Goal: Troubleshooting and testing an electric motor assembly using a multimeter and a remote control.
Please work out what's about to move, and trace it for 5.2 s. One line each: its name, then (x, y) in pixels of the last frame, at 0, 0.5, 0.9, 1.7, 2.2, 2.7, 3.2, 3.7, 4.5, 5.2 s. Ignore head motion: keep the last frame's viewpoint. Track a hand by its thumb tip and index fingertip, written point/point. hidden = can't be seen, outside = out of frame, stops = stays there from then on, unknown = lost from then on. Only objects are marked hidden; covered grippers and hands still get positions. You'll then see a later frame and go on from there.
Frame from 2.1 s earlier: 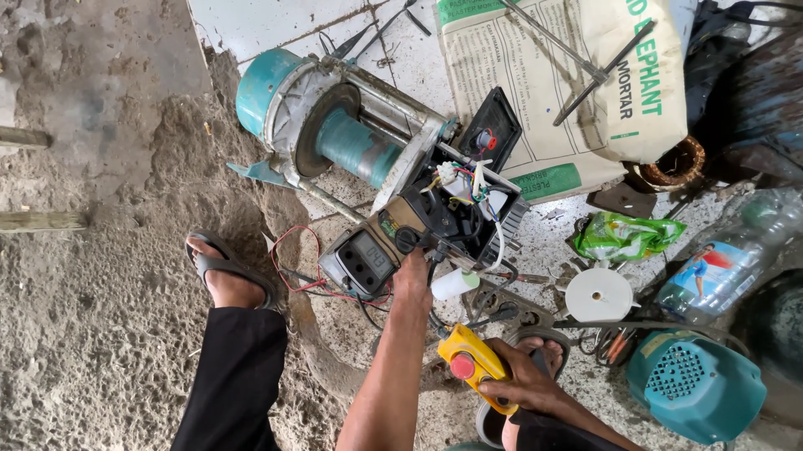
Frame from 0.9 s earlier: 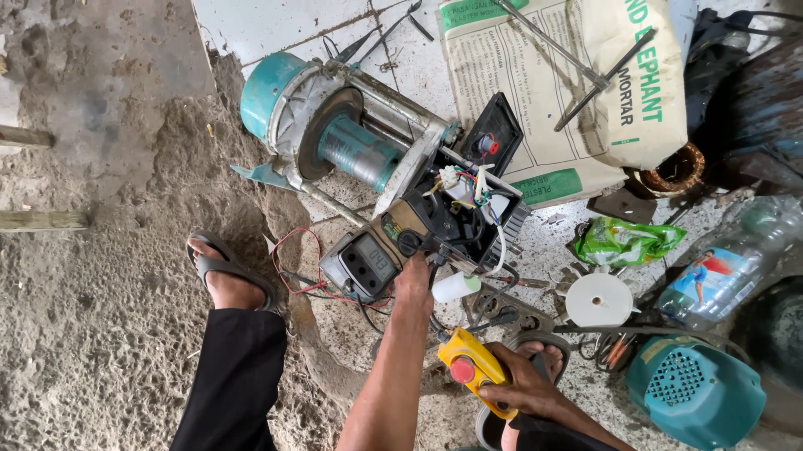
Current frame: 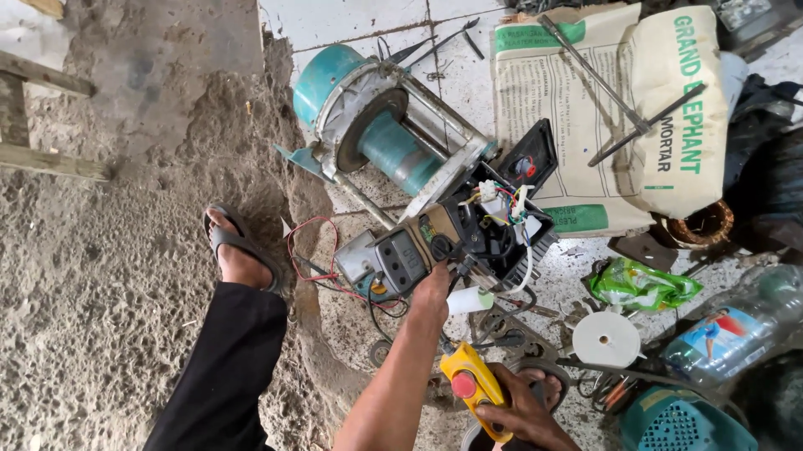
brown and black clamp multimeter: (420, 247) (420, 247) (413, 251) (407, 251) (423, 230) (405, 252) (405, 254) (409, 250) (404, 254) (402, 254)
left hand: (447, 248)/(441, 276) (445, 249)/(435, 282) (444, 250)/(436, 280) (443, 253)/(436, 276) (451, 252)/(445, 259) (440, 251)/(436, 274) stops
right hand: (473, 401)/(468, 372) (477, 404)/(470, 375) (476, 405)/(471, 372) (477, 407)/(473, 373) (475, 414)/(470, 368) (479, 425)/(472, 364) (480, 426)/(474, 357) stops

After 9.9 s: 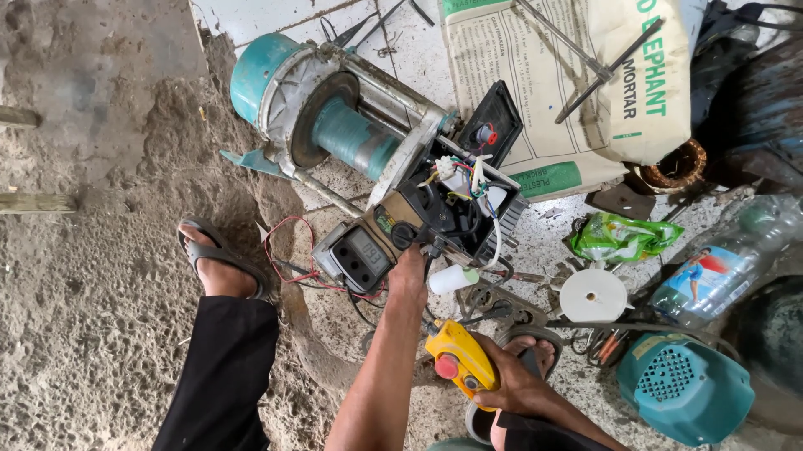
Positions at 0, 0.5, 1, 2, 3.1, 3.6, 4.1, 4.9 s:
brown and black clamp multimeter: (379, 242) (379, 242) (369, 242) stops
left hand: (418, 244)/(417, 259) (416, 240)/(423, 250) (418, 231)/(435, 226) (414, 231)/(419, 231) (414, 231)/(416, 227) (415, 232)/(418, 229) (419, 227)/(422, 227) (416, 235)/(425, 228)
right hand: (475, 395)/(462, 333) (473, 398)/(464, 334) (476, 395)/(464, 333) (477, 374)/(470, 337) stops

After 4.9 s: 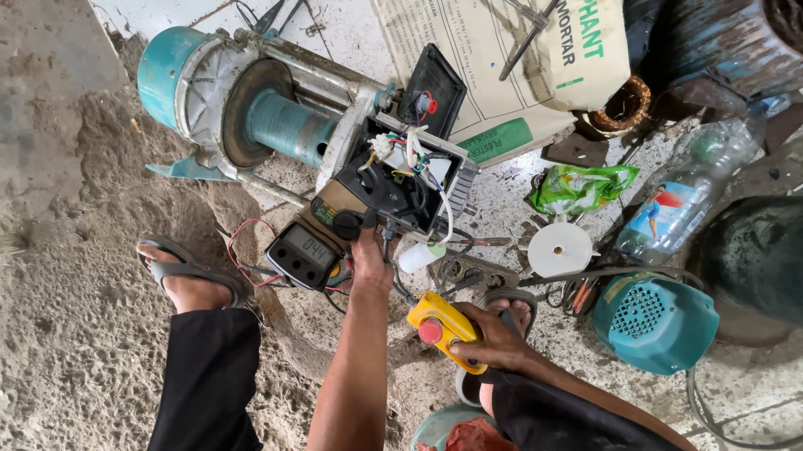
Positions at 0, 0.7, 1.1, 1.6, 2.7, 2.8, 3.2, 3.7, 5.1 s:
right hand: (451, 347)/(442, 312) (451, 348)/(441, 312) (451, 348)/(441, 311) (451, 347)/(442, 312) (451, 348)/(441, 311) (451, 348)/(442, 310) (450, 349)/(441, 312) (451, 347)/(441, 311) (452, 364)/(448, 307)

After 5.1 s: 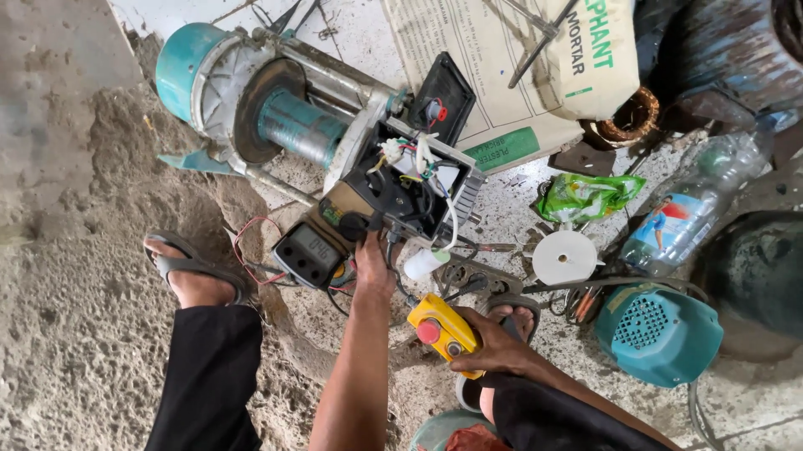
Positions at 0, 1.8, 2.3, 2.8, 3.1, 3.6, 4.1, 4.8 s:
yellow remote control with red button: (445, 335) (433, 313) (425, 322) stops
left hand: (379, 222)/(382, 216) outside (265, 388)/(240, 318) (242, 303)/(242, 262) (289, 213)/(300, 210) (303, 206)/(316, 196) (304, 201)/(320, 191) (303, 224)/(319, 193)
right hand: (453, 366)/(451, 309) (445, 342)/(452, 291) (418, 222)/(399, 167) (424, 262)/(384, 235) (424, 270)/(397, 243) (446, 223)/(457, 205) (440, 214)/(440, 207) (446, 218)/(452, 198)

